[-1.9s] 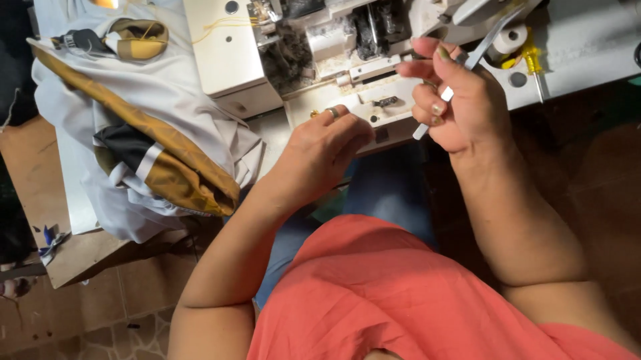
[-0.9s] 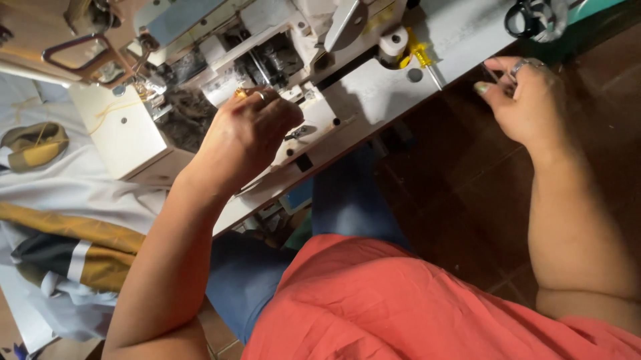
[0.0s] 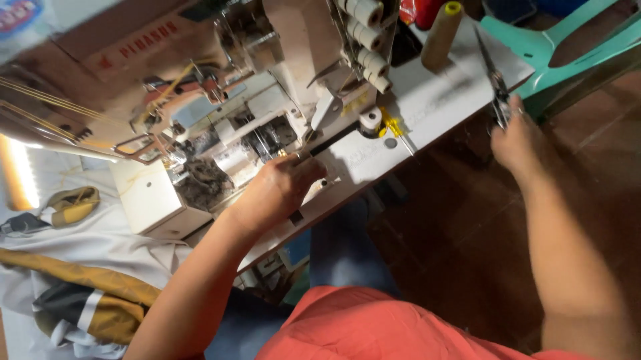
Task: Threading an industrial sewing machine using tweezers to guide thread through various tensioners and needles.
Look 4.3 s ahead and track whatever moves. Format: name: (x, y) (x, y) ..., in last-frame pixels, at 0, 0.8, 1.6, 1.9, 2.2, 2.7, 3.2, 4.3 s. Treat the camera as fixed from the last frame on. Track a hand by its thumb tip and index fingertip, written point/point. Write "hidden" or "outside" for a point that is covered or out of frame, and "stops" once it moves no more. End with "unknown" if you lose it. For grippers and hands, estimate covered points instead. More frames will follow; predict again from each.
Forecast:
metal tweezers: (500, 114) (455, 242) (524, 133) (492, 110) (465, 90) (445, 109) (389, 101) (409, 125)
large black scissors: (497, 82) (416, 196) (522, 104) (480, 79) (468, 74) (460, 86) stops
yellow thread strand: hidden hidden hidden hidden (295, 159) (257, 175) (228, 195) (231, 232)
left hand: (313, 173)/(319, 177) (311, 163)/(312, 162) (303, 170)/(305, 170) (283, 184)/(283, 187) (278, 184)/(277, 187) (244, 181)/(245, 183) (219, 203)/(219, 208) (222, 233)/(229, 239)
right hand: (504, 133)/(517, 96) (456, 246)/(448, 202) (531, 146)/(539, 116) (477, 105)/(486, 101) (471, 98)/(476, 90) (432, 105)/(425, 93) (387, 84)/(403, 90) (411, 122)/(407, 125)

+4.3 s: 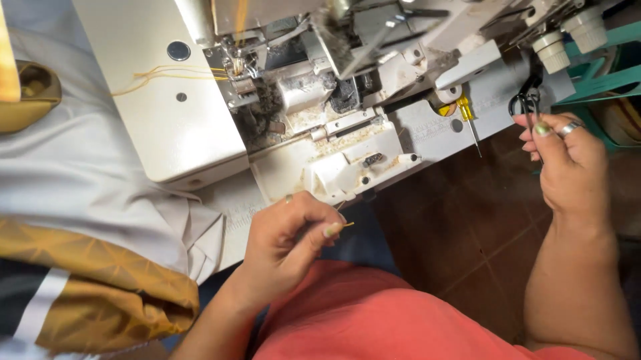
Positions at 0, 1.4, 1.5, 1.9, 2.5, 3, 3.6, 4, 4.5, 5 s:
metal tweezers: (531, 124) (517, 68) (516, 66) (529, 67) (557, 59) (622, 76) (582, 109) (545, 92) (517, 55) (543, 105)
yellow thread strand: (347, 223) (364, 217) (372, 215) (374, 212) (377, 209) (320, 238) hidden hidden hidden hidden
left hand: (334, 222)/(338, 230) (352, 215)/(357, 223) (359, 213)/(364, 218) (364, 210)/(366, 216) (366, 208)/(366, 213) (304, 250)/(309, 251) outside outside outside outside
right hand: (540, 123)/(524, 123) (535, 92)/(523, 75) (535, 91)/(525, 75) (544, 89)/(538, 73) (576, 84)/(565, 75) (621, 94)/(629, 81) (586, 124)/(590, 108) (541, 74)/(576, 70) (518, 61)/(536, 65) (534, 107)/(541, 113)

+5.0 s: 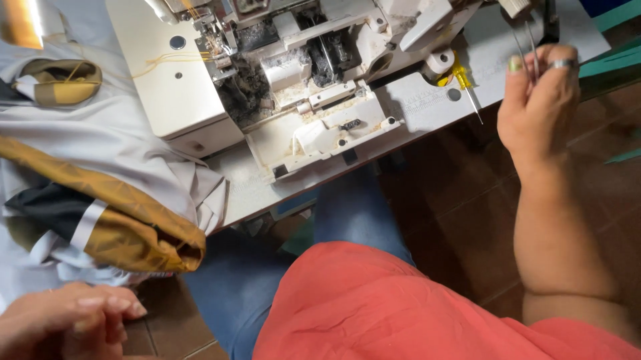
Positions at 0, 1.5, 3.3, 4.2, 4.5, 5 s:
metal tweezers: (530, 55) (412, 85) hidden hidden hidden (425, 62)
yellow thread strand: hidden (383, 72) (391, 69) (380, 88) (417, 63) (402, 59)
left hand: (75, 309)/(83, 304) (363, 83)/(368, 68) (337, 106)/(344, 108) (304, 103)/(303, 112) (397, 112)/(418, 82) (394, 62)/(397, 66)
right hand: (520, 58)/(531, 64) (433, 88)/(431, 78) unknown

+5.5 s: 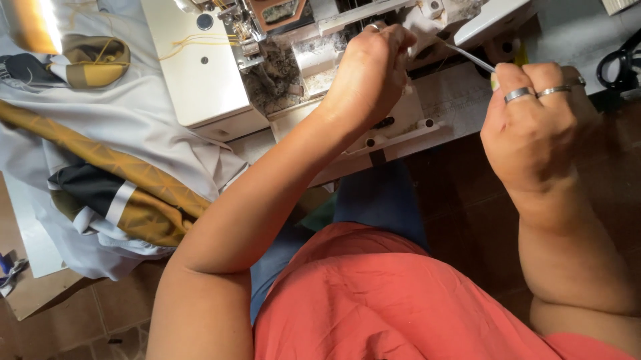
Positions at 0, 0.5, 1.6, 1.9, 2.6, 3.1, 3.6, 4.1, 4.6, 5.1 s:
metal tweezers: (475, 59) (475, 58) (473, 59) (472, 59) (538, 119) (540, 114) (406, 126) (430, 93) (412, 62) (409, 27)
yellow thread strand: (431, 42) (440, 43) hidden hidden (435, 66) (411, 75) (406, 69) (375, 64) (370, 48) hidden
left hand: (405, 52)/(412, 46) (394, 58)/(403, 43) (430, 35)/(445, 17) (448, 38)/(442, 34) (368, 95)/(362, 98) (369, 102)/(359, 108) (371, 89)/(365, 96) (329, 49)/(327, 58) (342, 47)/(340, 56) (348, 53)/(356, 32)
right hand: (526, 77)/(500, 80) (518, 78)/(497, 80) (501, 78)/(491, 77) (506, 74)/(495, 82) (552, 139)/(557, 115) (542, 121)/(560, 115) (434, 137)/(428, 126) (440, 102)/(436, 85) (450, 77)/(431, 71) (431, 59)/(427, 31)

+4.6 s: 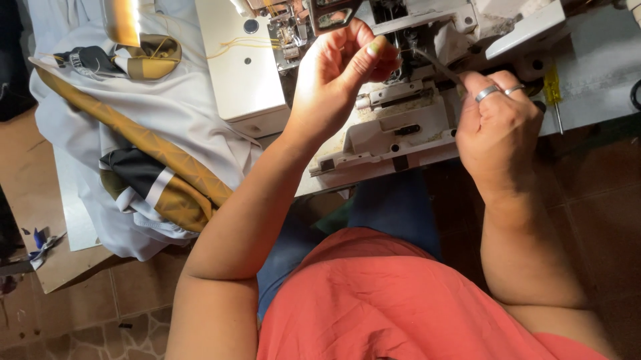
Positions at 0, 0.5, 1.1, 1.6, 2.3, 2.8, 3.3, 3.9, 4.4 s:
metal tweezers: (444, 70) (443, 37) (442, 44) (449, 55) (454, 79) (459, 104) (420, 81) (529, 175) (621, 170)
yellow thread strand: (406, 54) hidden hidden hidden hidden (421, 80) (353, 198) (462, 164) (485, 172)
left hand: (382, 51)/(378, 58) (382, 59)/(391, 39) (379, 55)/(387, 46) (376, 69)/(387, 57) (360, 74)/(370, 71) (383, 177)/(391, 182) (344, 241)/(347, 245) (419, 142)/(437, 130) (434, 169)/(434, 173)
right hand: (480, 86)/(462, 79) (463, 69)/(460, 42) (457, 59)/(458, 53) (472, 87)/(471, 86) (486, 95)/(471, 90) (456, 115)/(456, 101) (381, 110)/(365, 94) (488, 197)/(470, 193) (558, 182)/(538, 174)

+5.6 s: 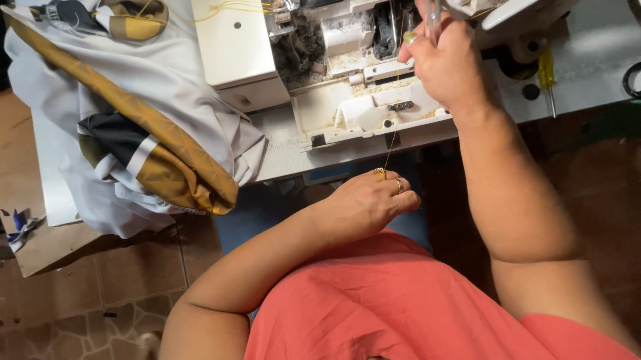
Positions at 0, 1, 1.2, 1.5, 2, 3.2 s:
metal tweezers: (433, 20) (386, 78) (416, 109) (491, 156) (423, 25) hidden
large black scissors: (632, 80) (632, 80) (632, 80) (632, 80) (632, 80) outside
yellow thread strand: (390, 148) (396, 160) (404, 154) (458, 142) (398, 35) (436, 152)
left hand: (400, 201)/(411, 205) (411, 224)/(419, 228) (412, 218)/(417, 215) (433, 131)/(449, 111) (411, 130)/(411, 134) (426, 144)/(428, 146)
right hand: (420, 39)/(410, 42) (407, 78)/(410, 82) (423, 108)/(430, 123) (465, 168)/(464, 169) (430, 58)/(426, 14) outside

